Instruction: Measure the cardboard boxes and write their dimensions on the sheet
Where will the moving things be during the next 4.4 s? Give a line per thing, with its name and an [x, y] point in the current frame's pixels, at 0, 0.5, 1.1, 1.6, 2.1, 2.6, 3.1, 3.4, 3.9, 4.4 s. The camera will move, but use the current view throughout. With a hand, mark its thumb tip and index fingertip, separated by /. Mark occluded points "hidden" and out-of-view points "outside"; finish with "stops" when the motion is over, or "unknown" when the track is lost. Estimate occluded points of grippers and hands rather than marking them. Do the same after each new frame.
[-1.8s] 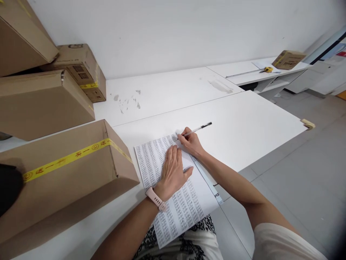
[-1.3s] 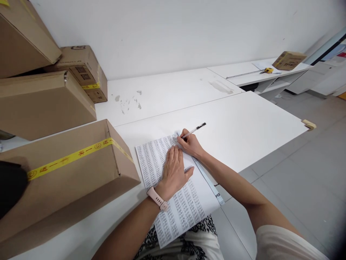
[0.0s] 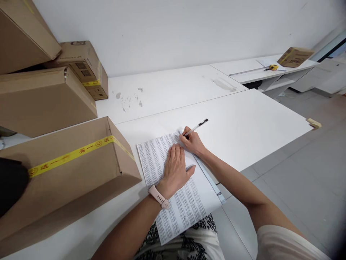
pen with black cap: [195, 128] [195, 129] [195, 128] [195, 129] [197, 128] [197, 128] [196, 127] [196, 128] [197, 135] [194, 140]
yellow and black tape measure: [12, 183] [12, 183] [12, 183] [12, 183] [12, 183] [12, 183] [12, 183] [12, 183] [12, 183] [4, 176]
right hand: [180, 136]/[184, 138] [180, 136]/[185, 138] [181, 136]/[185, 138] [181, 135]/[185, 137] [182, 136]/[186, 137] [182, 136]/[186, 137] [182, 135]/[186, 137] [182, 135]/[186, 137] [197, 129]/[190, 126] [205, 127]/[203, 115]

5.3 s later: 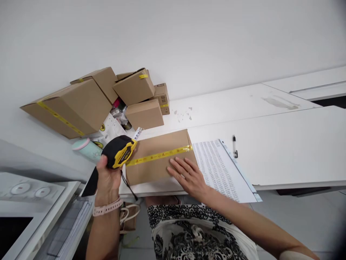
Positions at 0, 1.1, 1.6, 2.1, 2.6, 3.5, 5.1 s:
left hand: [108, 152]/[118, 143] [108, 150]/[116, 149] [115, 145]/[122, 147] [111, 148]/[118, 148] [112, 151]/[115, 150] [117, 159]/[109, 149] unknown
right hand: [182, 175]/[167, 169] [202, 136]/[204, 140] [191, 139]/[194, 142] [187, 140]/[183, 137] [186, 141]/[182, 139] [185, 142]/[181, 140] [189, 104]/[191, 110]

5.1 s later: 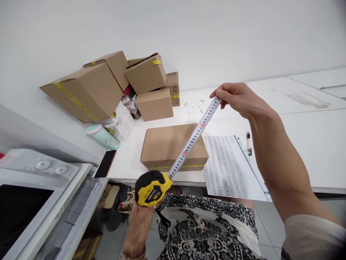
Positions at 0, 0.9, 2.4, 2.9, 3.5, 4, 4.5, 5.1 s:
yellow and black tape measure: hidden [178, 223] [140, 195] [130, 173] [197, 213] [206, 210] [216, 227] [219, 228]
right hand: [212, 92]/[212, 100] [175, 121]/[177, 125] [216, 142]/[211, 139] [210, 143]/[211, 129] [192, 110]/[188, 113] [181, 115]/[182, 115] [180, 122]/[181, 122] [180, 122]/[181, 122]

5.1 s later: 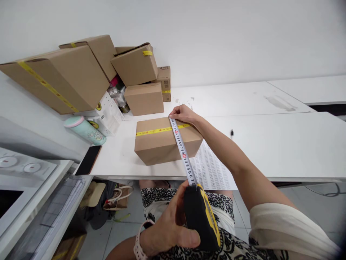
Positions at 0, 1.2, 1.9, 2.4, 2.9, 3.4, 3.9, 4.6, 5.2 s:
pen with black cap: [232, 134] [232, 134] [239, 138] [264, 123] [242, 130] [240, 124] [238, 125] stops
yellow and black tape measure: [202, 217] [168, 176] [155, 149] [148, 134] stops
left hand: [200, 246]/[200, 183] [184, 197]/[173, 143] unknown
right hand: [170, 118]/[171, 118] [231, 124]/[225, 120] [232, 137]/[237, 137] [247, 128]/[243, 125] [222, 130]/[221, 131] [221, 131]/[225, 134] stops

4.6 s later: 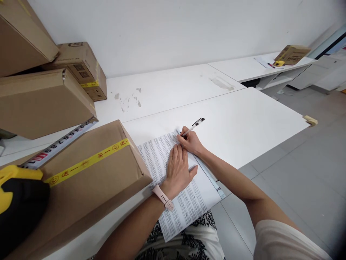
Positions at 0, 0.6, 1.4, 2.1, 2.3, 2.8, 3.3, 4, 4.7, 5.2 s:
pen with black cap: [192, 128] [192, 127] [192, 127] [194, 126] [193, 126] [193, 126] [193, 125] [193, 126] [201, 135] [205, 146]
right hand: [178, 137]/[183, 138] [178, 135]/[183, 137] [179, 136]/[183, 137] [180, 136]/[184, 137] [180, 136]/[183, 137] [180, 136]/[184, 136] [181, 136]/[184, 136] [181, 135]/[184, 136] [193, 125]/[189, 123] [203, 124]/[199, 114]

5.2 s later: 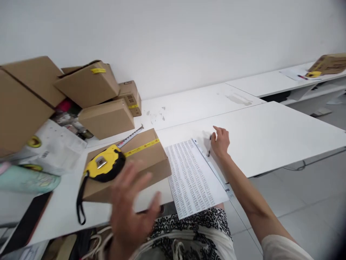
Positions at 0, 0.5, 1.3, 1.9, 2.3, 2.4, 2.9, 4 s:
yellow and black tape measure: [105, 164] [111, 161] [85, 196] [87, 164] [71, 170] [73, 169] [68, 173] [54, 171]
cardboard box with yellow tape: [132, 165] [134, 168] [130, 174] stops
printed paper sheet: [194, 177] [194, 177] [190, 171] [187, 175] stops
left hand: [157, 190]/[154, 173] [114, 173]/[96, 154] [55, 207]/[76, 187] [71, 162]/[83, 161] [61, 164]/[72, 163] [64, 163]/[74, 163] [57, 169]/[68, 169] [44, 163]/[54, 166]
right hand: [214, 134]/[211, 127] [141, 179]/[131, 163] [171, 197]/[166, 191] [160, 155]/[160, 152] [156, 158]/[157, 152] [157, 159]/[156, 153] [158, 156]/[154, 154] [153, 158]/[153, 148]

